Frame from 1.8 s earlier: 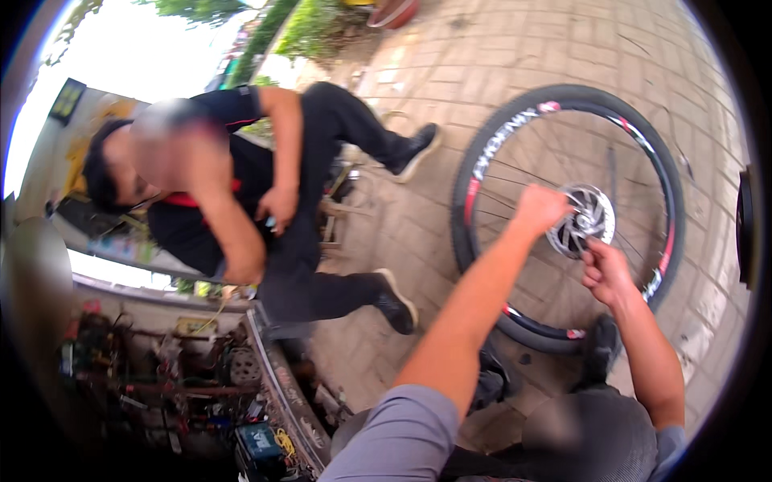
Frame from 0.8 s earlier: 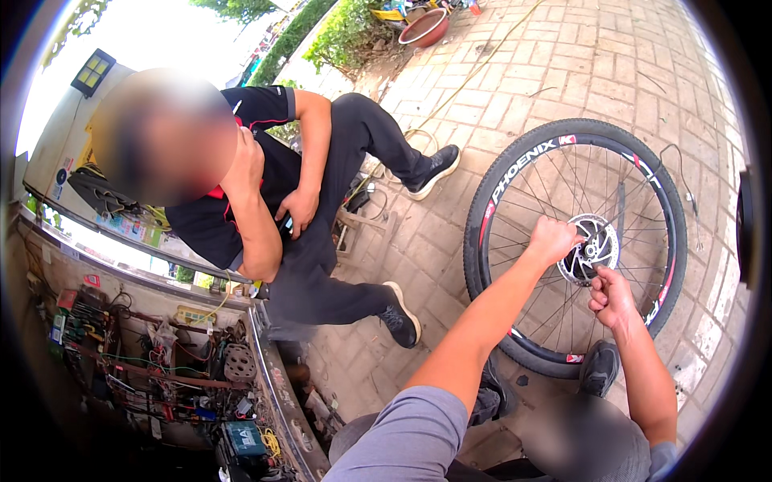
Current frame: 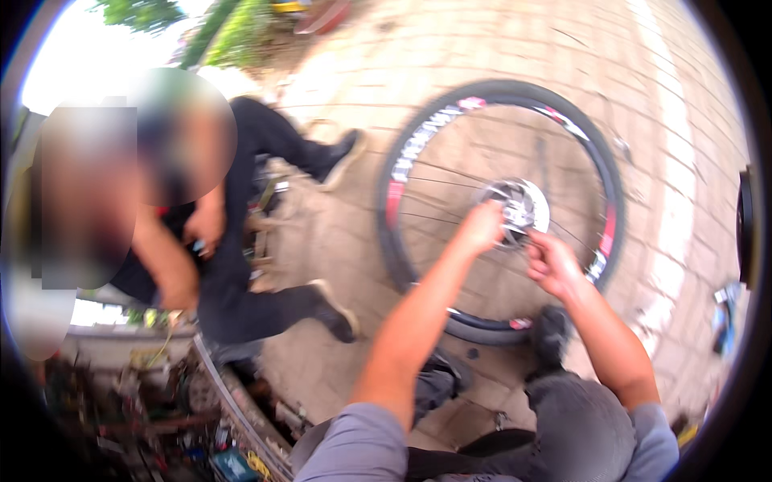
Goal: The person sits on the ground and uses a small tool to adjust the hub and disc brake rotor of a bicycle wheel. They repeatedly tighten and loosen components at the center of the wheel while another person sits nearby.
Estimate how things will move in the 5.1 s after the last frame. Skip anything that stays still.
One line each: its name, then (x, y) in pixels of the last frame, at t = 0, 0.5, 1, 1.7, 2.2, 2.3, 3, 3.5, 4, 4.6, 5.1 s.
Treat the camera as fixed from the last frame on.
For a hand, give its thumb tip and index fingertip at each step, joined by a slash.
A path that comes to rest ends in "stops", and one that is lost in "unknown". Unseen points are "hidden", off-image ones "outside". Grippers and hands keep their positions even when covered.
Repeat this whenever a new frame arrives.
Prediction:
silver disc brake rotor: (516, 212) (511, 215) (512, 216) (510, 215) (514, 215) (510, 216) (507, 218) (526, 212) (532, 213) (526, 212) (532, 212)
small metal hex key: (498, 197) (497, 179) (502, 186) (500, 188) (520, 197) (516, 201) (504, 206) (541, 192) (548, 194) (530, 200) (539, 184)
left hand: (497, 218)/(495, 220) (493, 189)/(492, 186) (494, 196)/(496, 191) (492, 199)/(494, 195) (502, 202)/(505, 196) (507, 208)/(506, 201) (519, 205)/(513, 206) (524, 202)/(520, 197) (531, 198)/(530, 198) (539, 204)/(537, 199) (525, 187)/(525, 195)
right hand: (532, 236)/(532, 239) (515, 242)/(507, 240) (527, 238)/(523, 235) (535, 223)/(535, 221) (537, 223)/(538, 221) (535, 223)/(536, 221) (537, 220)/(535, 215) (546, 226)/(546, 219) (549, 223)/(547, 215) (554, 215)/(552, 211) (552, 210)/(552, 208)

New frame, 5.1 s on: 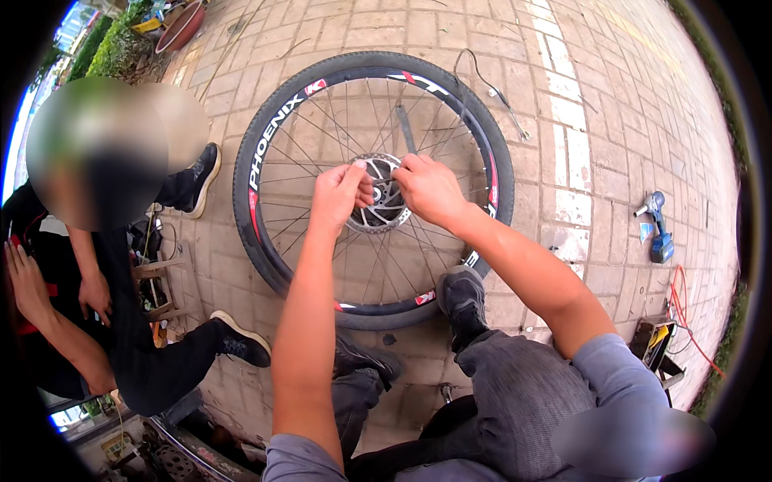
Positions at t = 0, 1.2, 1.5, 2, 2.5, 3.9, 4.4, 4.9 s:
small metal hex key: (364, 167) (352, 178) (349, 171) (363, 163) (489, 199) (560, 270) stops
left hand: (361, 169)/(365, 178) (333, 158)/(353, 170) (341, 171)/(341, 160) (350, 194)/(347, 161) (458, 262)/(448, 224) (331, 207)/(327, 195) stops
right hand: (402, 185)/(402, 182) (364, 186)/(365, 178) (361, 179)/(363, 176) (363, 174)/(362, 171) (470, 206)/(463, 207) (407, 200)/(406, 197) (405, 201)/(403, 199) (418, 197)/(418, 197)

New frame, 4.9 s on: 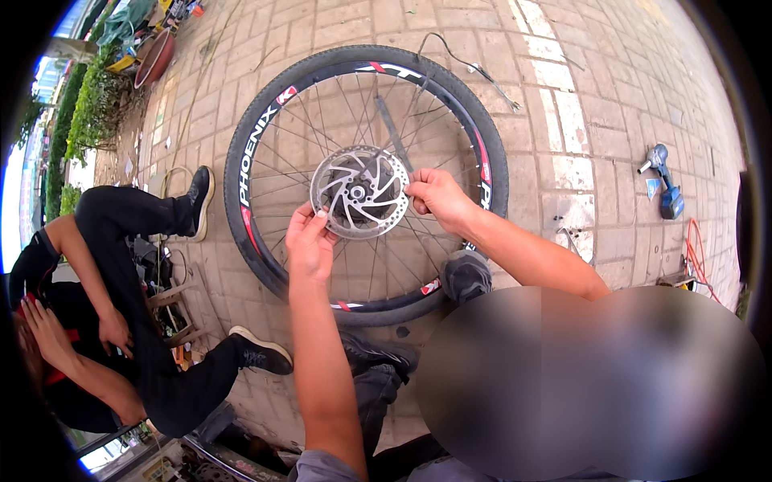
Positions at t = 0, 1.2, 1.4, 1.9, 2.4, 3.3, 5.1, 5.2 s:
silver disc brake rotor: (359, 192) (561, 63) (567, 96) (619, 128) (587, 240) stops
black hub motor cable: (420, 48) (458, 41) (428, 44) (505, 108) (495, 90) stops
left hand: (322, 210)/(316, 201) (372, 83)/(373, 89) (295, 89)/(306, 91) (445, 132)/(435, 118) (377, 230)/(382, 238) (295, 260)/(315, 274) (346, 411)/(360, 410) (359, 420)/(372, 419)
right hand: (406, 186)/(407, 186) (575, 95)/(575, 94) (578, 125)/(577, 122) (632, 159)/(631, 163) (601, 261)/(601, 263) (473, 239)/(469, 223) (496, 197)/(494, 197) (489, 193)/(490, 194)

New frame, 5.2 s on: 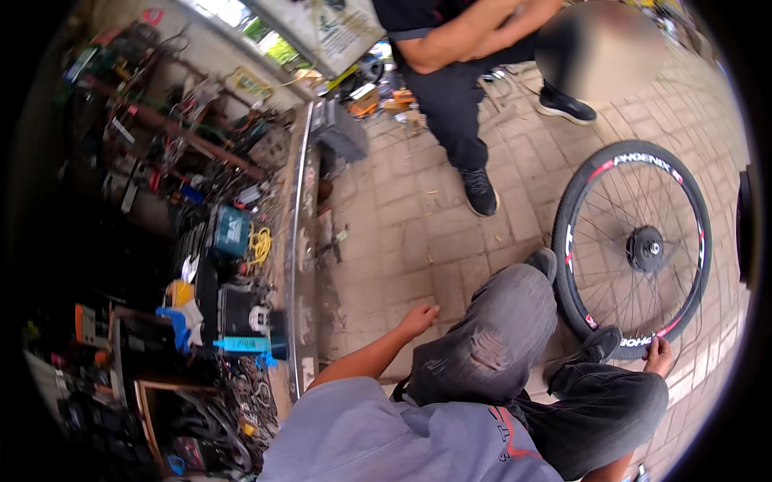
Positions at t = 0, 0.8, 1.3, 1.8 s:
left hand: (439, 304)/(436, 314) (414, 327)/(415, 330) (415, 249)/(422, 222) (501, 282)/(507, 263)
right hand: (654, 335)/(651, 337) (670, 273)/(671, 269) (575, 291)/(584, 285) (628, 276)/(630, 274)

